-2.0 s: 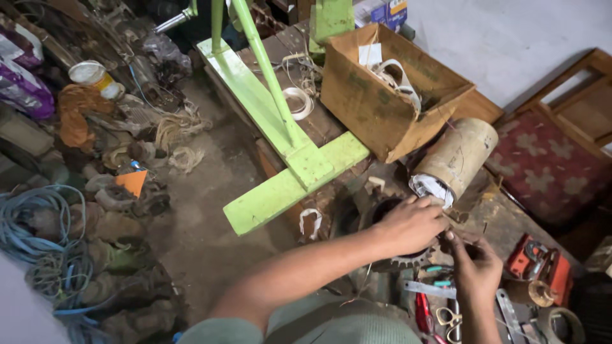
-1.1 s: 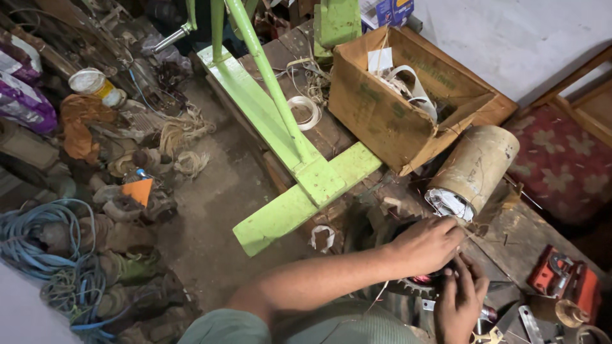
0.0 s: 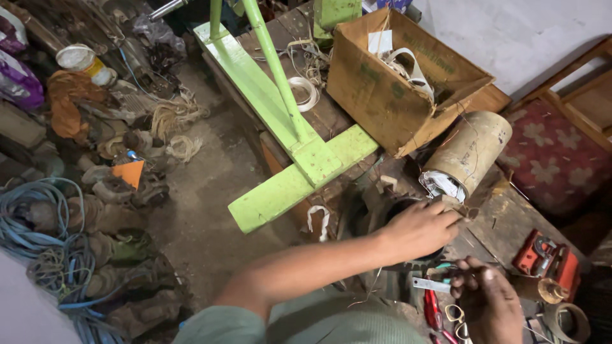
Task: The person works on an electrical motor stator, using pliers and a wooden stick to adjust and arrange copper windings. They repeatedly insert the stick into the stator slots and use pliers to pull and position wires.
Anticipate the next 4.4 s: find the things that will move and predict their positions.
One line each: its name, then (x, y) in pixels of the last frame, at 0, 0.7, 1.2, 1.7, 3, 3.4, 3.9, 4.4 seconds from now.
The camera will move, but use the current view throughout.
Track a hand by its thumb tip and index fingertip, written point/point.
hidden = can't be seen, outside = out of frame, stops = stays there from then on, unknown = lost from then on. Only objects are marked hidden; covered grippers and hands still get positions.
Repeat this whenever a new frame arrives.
motor stator with copper windings: (406, 232) (413, 231) (413, 231) (410, 231) (410, 224) stops
left hand: (447, 241)/(458, 229) (387, 289)/(400, 291) (352, 271)/(373, 276) (428, 259)/(434, 247) (437, 254)/(442, 251) stops
right hand: (494, 274)/(472, 262) (452, 281)/(447, 271) (444, 279)/(439, 269) (426, 276)/(421, 276) (440, 273)/(446, 260) (448, 278)/(449, 274) (441, 266)/(442, 258) (437, 266)/(443, 258)

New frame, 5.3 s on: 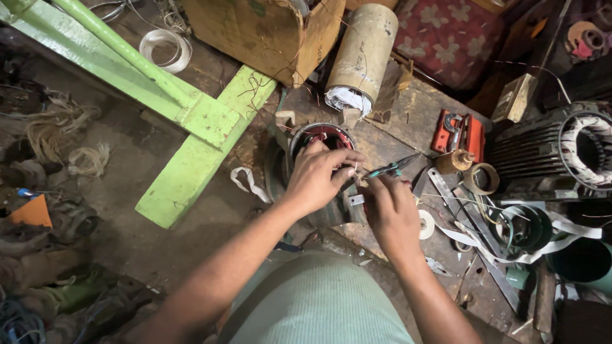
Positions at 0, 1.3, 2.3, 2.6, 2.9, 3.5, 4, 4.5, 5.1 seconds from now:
motor stator with copper windings: (321, 153) (322, 153) (324, 149) (334, 131) (316, 126) (314, 147) stops
teal-handled long-nose pliers: (392, 168) (392, 168) (392, 168) (400, 158) (392, 155) (415, 211) (368, 215) (344, 187) (340, 188)
left hand: (353, 171)/(360, 159) (352, 172)/(359, 156) (336, 183)/(332, 161) (335, 162)/(343, 142) (313, 148)/(322, 134) (336, 215)/(327, 195) (336, 200)/(335, 192) (329, 195)/(329, 188) (316, 189)/(321, 182)
right hand: (363, 192)/(372, 183) (363, 182)/(363, 185) (381, 196)/(393, 188) (364, 164)/(398, 154) (380, 160)/(416, 157) (408, 248)/(400, 213) (370, 236)/(371, 222) (349, 206)/(359, 197) (345, 205)/(357, 201)

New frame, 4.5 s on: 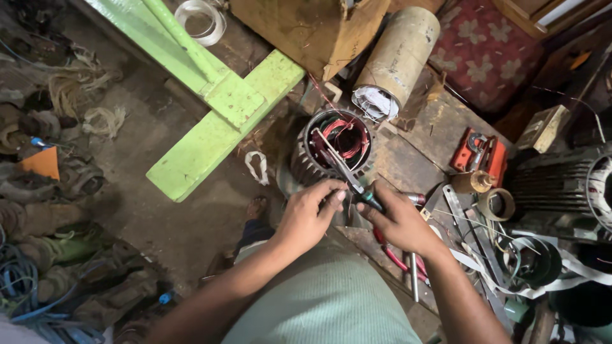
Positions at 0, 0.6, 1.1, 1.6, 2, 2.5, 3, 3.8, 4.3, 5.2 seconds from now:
teal-handled long-nose pliers: (359, 188) (353, 187) (364, 264) (360, 265) (367, 230) (286, 200) (281, 186) (305, 172) (306, 174) (309, 177)
red-handled combination pliers: (406, 267) (406, 267) (406, 267) (406, 267) (406, 267) (406, 267) (409, 277) (337, 236) (333, 235) (339, 243)
left hand: (342, 194)/(344, 187) (330, 186)/(336, 180) (307, 178)/(315, 169) (351, 237)/(356, 235) (371, 246)/(376, 234) (290, 214)/(278, 207) (274, 195)/(272, 183) (299, 175)/(294, 161) stops
right hand: (359, 209)/(370, 201) (355, 207)/(367, 204) (357, 277)/(366, 282) (356, 272)/(353, 276) (380, 275)/(375, 260) (389, 249)/(409, 252) (404, 283)/(404, 285) (323, 253)/(335, 261) (314, 254)/(332, 249) (327, 256)/(339, 264)

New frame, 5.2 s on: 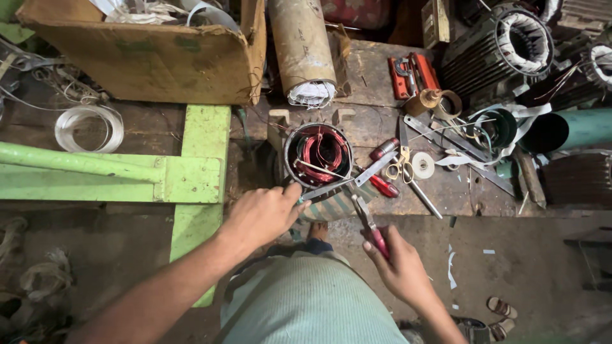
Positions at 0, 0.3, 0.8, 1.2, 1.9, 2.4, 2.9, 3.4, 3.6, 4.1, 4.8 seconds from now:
teal-handled long-nose pliers: (308, 196) (309, 197) (309, 197) (308, 198) (377, 172) (366, 172) stops
red-handled combination pliers: (372, 229) (369, 218) (368, 226) (368, 231) (435, 193) (443, 177) stops
left hand: (305, 204)/(287, 199) (305, 205)/(287, 199) (305, 205)/(287, 200) (303, 206)/(289, 201) (391, 172)/(380, 172) (376, 214)/(373, 203) (348, 188)/(338, 174) (340, 179)/(332, 175) (341, 180)/(334, 175) (339, 176)/(333, 173) (339, 175)/(334, 175)
right hand: (366, 244)/(379, 241) (363, 229)/(376, 226) (364, 241)/(376, 237) (370, 238)/(362, 240) (430, 208)/(441, 198) (432, 179)/(438, 169) (353, 175)/(342, 160) (344, 175)/(334, 167) (347, 174)/(339, 166) (348, 171)/(345, 165) (347, 171)/(345, 165)

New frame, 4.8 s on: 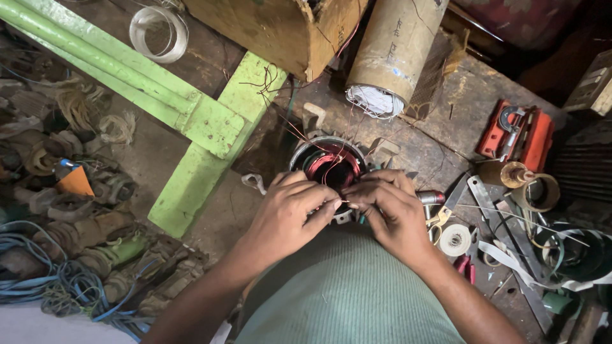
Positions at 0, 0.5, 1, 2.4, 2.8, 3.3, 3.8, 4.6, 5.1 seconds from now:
small white insulating sleeve: hidden hidden hidden hidden hidden hidden (370, 230) (347, 221) (350, 220)
left hand: (336, 207)/(332, 203) (338, 206)/(332, 203) (338, 205)/(334, 201) (335, 209)/(332, 204) (321, 212)/(336, 200) (330, 217)/(342, 216) (326, 215)/(334, 207) (327, 215)/(334, 212) (327, 214)/(334, 212)
right hand: (355, 204)/(355, 199) (358, 203)/(356, 200) (356, 201)/(356, 198) (361, 212)/(359, 203) (402, 213)/(406, 203) (425, 208)/(424, 195) (380, 239)/(382, 231) (357, 234)/(359, 226) (359, 232)/(362, 224)

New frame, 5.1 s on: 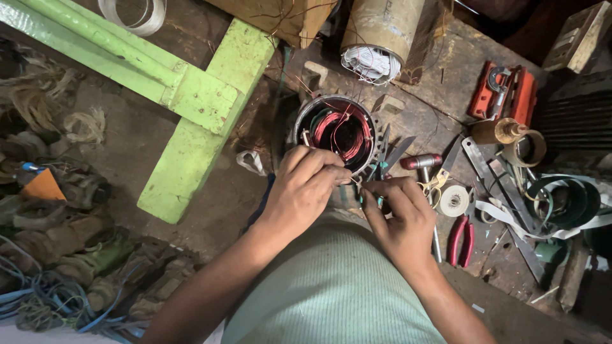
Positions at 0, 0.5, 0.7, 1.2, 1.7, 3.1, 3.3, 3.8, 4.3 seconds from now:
right hand: (368, 195)/(371, 186) (370, 194)/(373, 186) (370, 194)/(372, 186) (365, 192)/(367, 186) (367, 188)/(369, 182) (362, 186)/(364, 183) (363, 186)/(367, 184) (362, 186)/(367, 183) (377, 201)/(382, 195)

